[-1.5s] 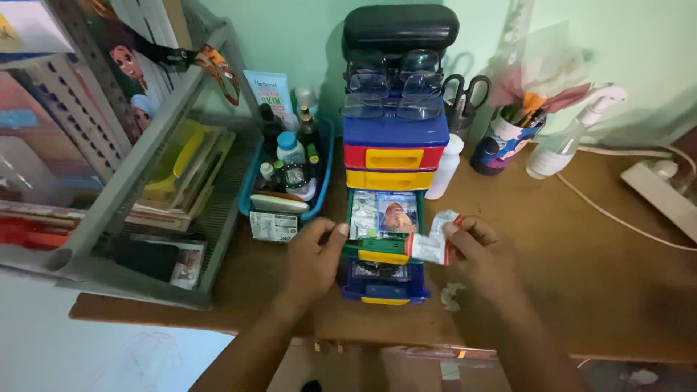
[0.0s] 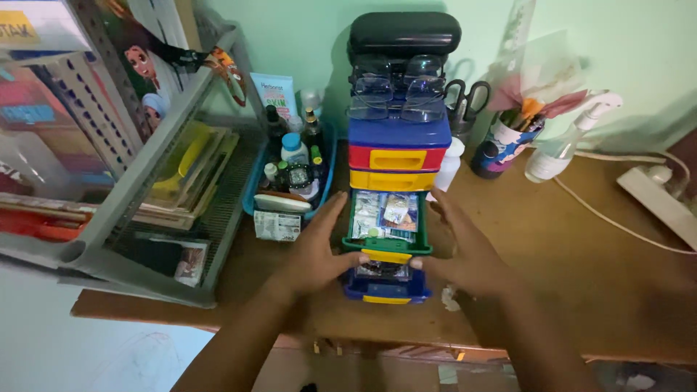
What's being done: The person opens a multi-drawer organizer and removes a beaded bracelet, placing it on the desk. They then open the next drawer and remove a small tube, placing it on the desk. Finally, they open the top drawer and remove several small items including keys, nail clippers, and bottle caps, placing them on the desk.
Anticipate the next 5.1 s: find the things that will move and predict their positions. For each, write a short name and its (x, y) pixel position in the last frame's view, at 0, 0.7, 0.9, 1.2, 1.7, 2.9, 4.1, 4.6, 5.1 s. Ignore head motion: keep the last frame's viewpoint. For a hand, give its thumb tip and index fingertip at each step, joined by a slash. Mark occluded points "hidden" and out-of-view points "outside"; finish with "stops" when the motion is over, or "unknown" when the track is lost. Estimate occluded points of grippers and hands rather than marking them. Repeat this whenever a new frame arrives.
green plastic drawer: (386, 226) (391, 197) stops
brown beaded bracelet: (384, 270) (384, 270) (384, 270) (384, 270) (384, 235) (407, 219) (492, 261) (473, 264) (495, 251)
left hand: (368, 258)/(342, 195) (366, 201)/(350, 178) (361, 199)/(351, 178) (356, 198)/(348, 180) (371, 235)/(373, 224) (389, 232)/(393, 228) (473, 261)/(481, 253) (438, 258)/(439, 250) (376, 252)/(378, 234)
right hand: (410, 266)/(433, 186) (422, 201)/(433, 180) (417, 202)/(433, 180) (412, 199)/(426, 187) (394, 248)/(392, 223) (437, 216)/(426, 200) (511, 257)/(506, 245) (495, 249)/(492, 239) (430, 243)/(423, 225)

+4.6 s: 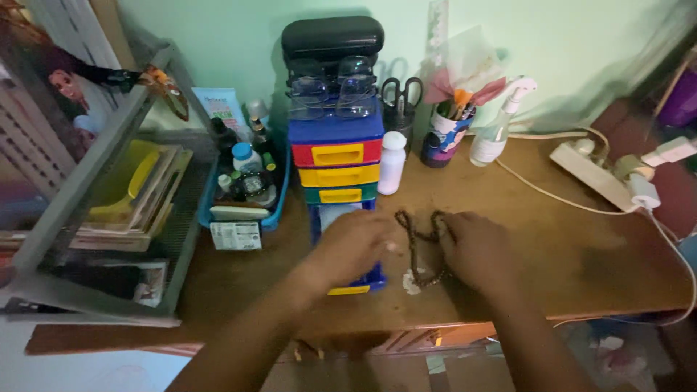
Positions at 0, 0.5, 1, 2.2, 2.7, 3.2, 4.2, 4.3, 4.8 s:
brown beaded bracelet: (424, 246) (437, 229) (437, 229) (437, 229) (437, 229) (413, 236) (434, 234) (429, 230) (392, 207)
white paper cards: (338, 216) (346, 225) (342, 224) (342, 228) (342, 232) (339, 227) stops
left hand: (393, 246)/(394, 238) (340, 252)/(340, 234) (334, 234)/(338, 234) (343, 259)/(345, 255) (329, 246)/(327, 230) (354, 254)/(346, 231) (414, 267)/(418, 237) (402, 267)/(407, 256) (380, 207)/(375, 195)
right hand: (444, 230)/(442, 222) (383, 233)/(377, 217) (386, 228)/(377, 215) (367, 242)/(371, 227) (372, 249)/(372, 227) (414, 235)/(409, 211) (454, 252)/(444, 238) (447, 246)/(436, 232) (392, 213)/(386, 192)

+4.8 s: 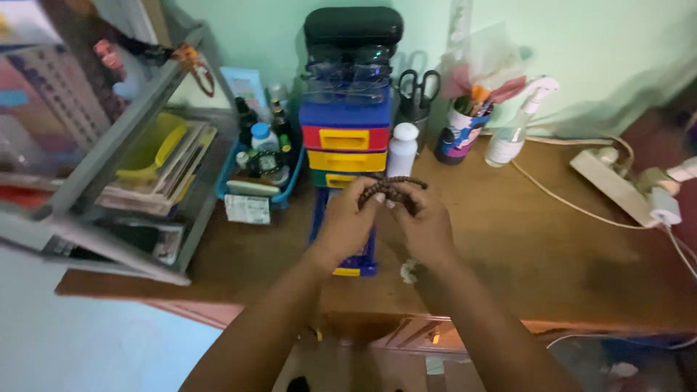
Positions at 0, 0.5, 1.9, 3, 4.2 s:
brown beaded bracelet: (390, 191) (335, 214) (329, 233) (332, 229) (338, 232)
left hand: (382, 193)/(379, 181) (334, 212)/(338, 201) (334, 215)/(325, 200) (324, 213)/(325, 207) (327, 270)/(314, 227)
right hand: (394, 200)/(390, 179) (348, 215)/(341, 199) (351, 221)/(348, 207) (350, 218)/(349, 214) (367, 230)/(372, 212)

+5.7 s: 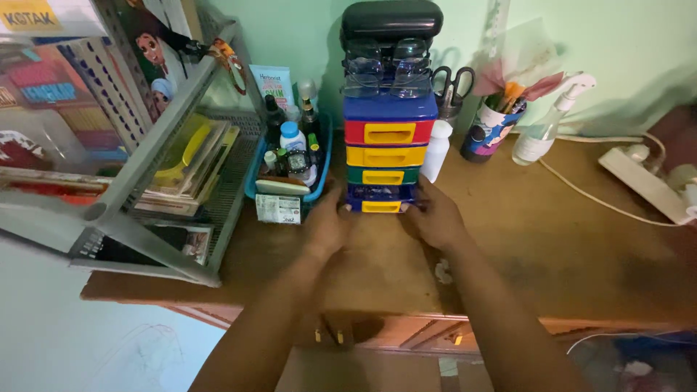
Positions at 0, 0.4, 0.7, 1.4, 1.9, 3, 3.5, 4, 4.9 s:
yellow plastic drawer: (386, 157) (386, 157) (386, 157) (381, 159) (388, 176) (392, 188) (382, 190) (387, 199) (387, 199)
left hand: (351, 208)/(344, 190) (351, 195)/(350, 190) (353, 197)/(346, 192) (368, 186)/(338, 153) (351, 200)/(346, 179) (349, 154)/(340, 148) (346, 138)/(352, 157) (363, 156)/(353, 160) (349, 162)/(346, 148)
right hand: (397, 204)/(410, 168) (401, 197)/(414, 178) (402, 198)/(409, 188) (389, 192)/(420, 141) (409, 214)/(430, 173) (436, 164)/(437, 160) (420, 137)/(424, 138) (423, 160)/(427, 147) (402, 169)/(387, 153)

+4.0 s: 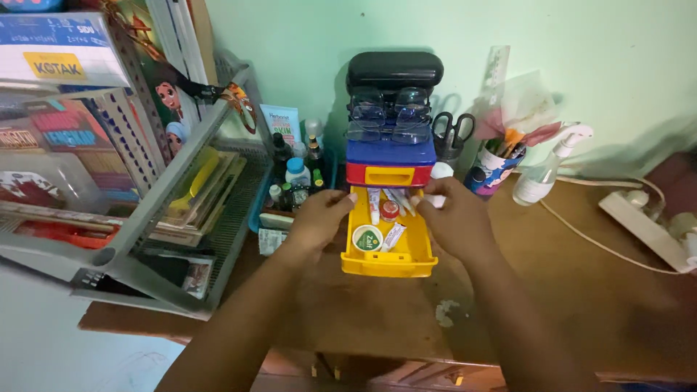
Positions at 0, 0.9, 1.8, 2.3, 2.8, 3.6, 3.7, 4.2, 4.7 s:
small red-lidded jar: (390, 210) (392, 205) (439, 204) (400, 232) (394, 245) stops
small white ointment tube: (393, 236) (393, 236) (404, 226) (370, 219) (368, 205) (381, 206) (381, 204) (356, 214) (355, 213)
left hand: (363, 196)/(354, 197) (350, 204)/(348, 188) (400, 228)/(400, 217) (367, 207)/(376, 195) (365, 201)/(363, 189) (365, 190)/(365, 212) (366, 191)/(361, 204) (353, 209)/(355, 202) (355, 227)/(357, 211)
right hand: (423, 202)/(426, 189) (402, 212)/(387, 196) (455, 213)/(437, 190) (411, 234)/(391, 212) (385, 216)/(373, 205) (401, 214)/(388, 197) (404, 214)/(393, 200) (362, 214)/(363, 210) (413, 219)/(424, 198)

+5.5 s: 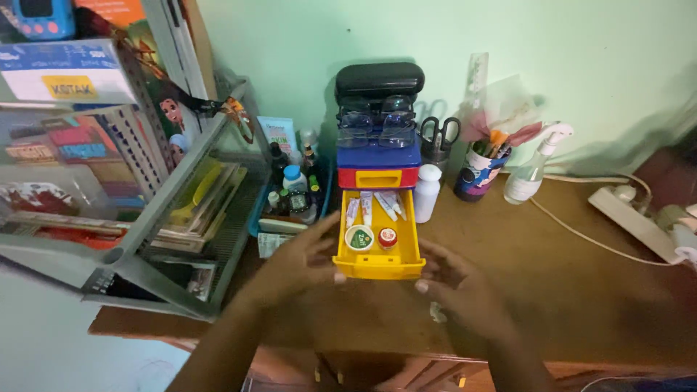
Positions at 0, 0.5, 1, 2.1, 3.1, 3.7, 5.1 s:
yellow plastic drawer: (378, 234) (380, 216) (379, 197) (378, 190) hidden hidden hidden
red plastic drawer: (378, 177) (378, 177) (378, 177) (378, 177) (385, 198) (383, 202) (383, 218)
left hand: (347, 278)/(342, 211) (345, 236)/(338, 207) (356, 191)/(343, 172) (371, 208)/(338, 172) (332, 181)/(332, 185) (338, 173)/(343, 175) (350, 193)/(336, 180)
right hand: (418, 286)/(414, 241) (416, 241)/(415, 219) (407, 197)/(417, 173) (382, 213)/(418, 167) (435, 196)/(436, 191) (421, 173)/(416, 171) (415, 198)/(421, 186)

